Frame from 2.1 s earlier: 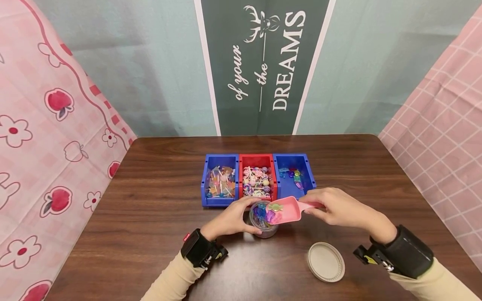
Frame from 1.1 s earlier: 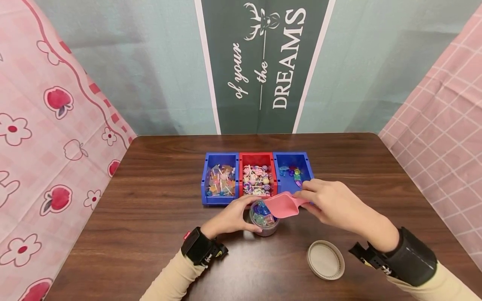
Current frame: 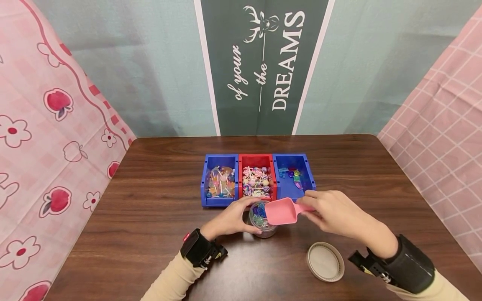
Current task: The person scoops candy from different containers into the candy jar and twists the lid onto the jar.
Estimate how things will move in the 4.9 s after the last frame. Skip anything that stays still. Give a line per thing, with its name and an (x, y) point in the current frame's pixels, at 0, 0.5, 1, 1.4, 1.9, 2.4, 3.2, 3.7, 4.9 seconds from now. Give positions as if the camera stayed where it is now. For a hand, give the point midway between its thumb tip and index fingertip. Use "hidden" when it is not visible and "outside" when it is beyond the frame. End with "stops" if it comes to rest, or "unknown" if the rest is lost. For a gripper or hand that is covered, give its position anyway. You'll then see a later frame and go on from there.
pink plastic scoop: (286, 211) (300, 198) (309, 186) (302, 191) (295, 190) (293, 186) (294, 178) stops
right hand: (307, 213) (320, 204) (326, 194) (318, 195) (304, 189) (304, 188) (304, 189) (302, 191) (305, 194)

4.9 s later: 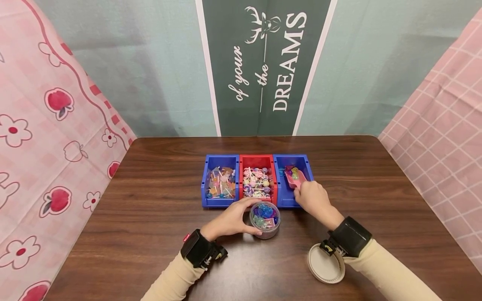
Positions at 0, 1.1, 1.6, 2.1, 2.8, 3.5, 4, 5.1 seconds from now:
pink plastic scoop: (296, 180) (300, 179) (305, 181) (302, 196) (288, 214) (284, 215) (291, 213) (291, 215)
right hand: (306, 195) (314, 194) (322, 196) (324, 211) (307, 225) (301, 222) (310, 218) (311, 220)

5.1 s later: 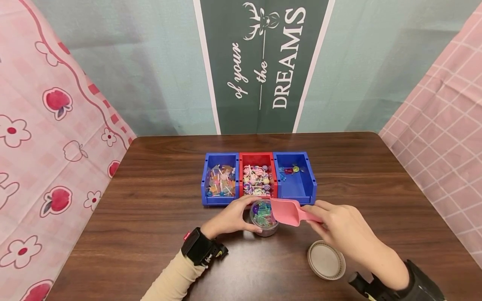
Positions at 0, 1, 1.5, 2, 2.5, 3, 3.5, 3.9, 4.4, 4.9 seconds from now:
pink plastic scoop: (291, 213) (303, 189) (301, 190) (299, 188) (296, 186) (293, 181) (291, 178) (292, 177) (294, 176) (300, 178)
right hand: (311, 218) (321, 197) (317, 193) (315, 195) (311, 197) (305, 194) (303, 191) (305, 191) (307, 189) (315, 193)

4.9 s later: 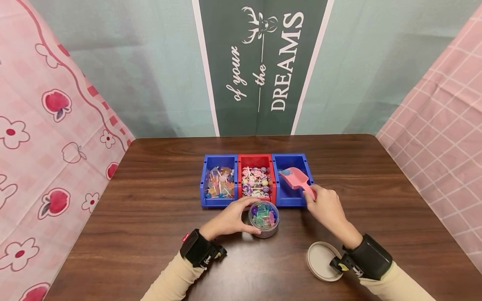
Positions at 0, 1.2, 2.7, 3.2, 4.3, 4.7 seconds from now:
pink plastic scoop: (298, 180) (288, 211) (291, 209) (304, 195) (298, 188) (297, 186)
right hand: (313, 194) (309, 228) (311, 222) (325, 204) (314, 197) (314, 202)

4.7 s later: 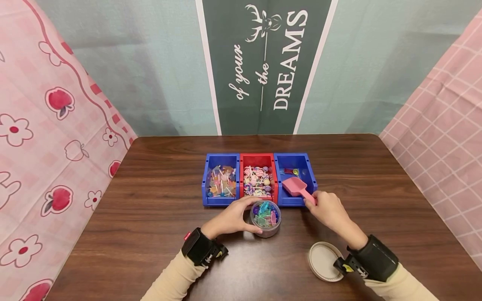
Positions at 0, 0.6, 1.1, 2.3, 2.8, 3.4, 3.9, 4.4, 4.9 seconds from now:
round beige jar lid: (328, 262) (328, 262) (328, 262) (323, 261) (315, 250) (302, 231) (296, 211) (292, 199) (278, 201)
right hand: (316, 204) (316, 210) (323, 220) (323, 265) (319, 255) (303, 226) (303, 204) (305, 192) (289, 198)

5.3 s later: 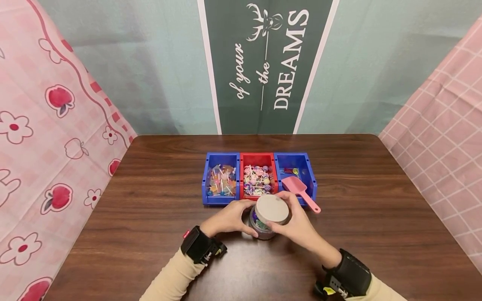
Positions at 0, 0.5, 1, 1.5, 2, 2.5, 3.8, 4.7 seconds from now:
round beige jar lid: (272, 210) (267, 215) stops
right hand: (277, 211) (272, 222) (271, 223) (266, 220) (266, 222) (265, 217) (270, 222) (267, 223)

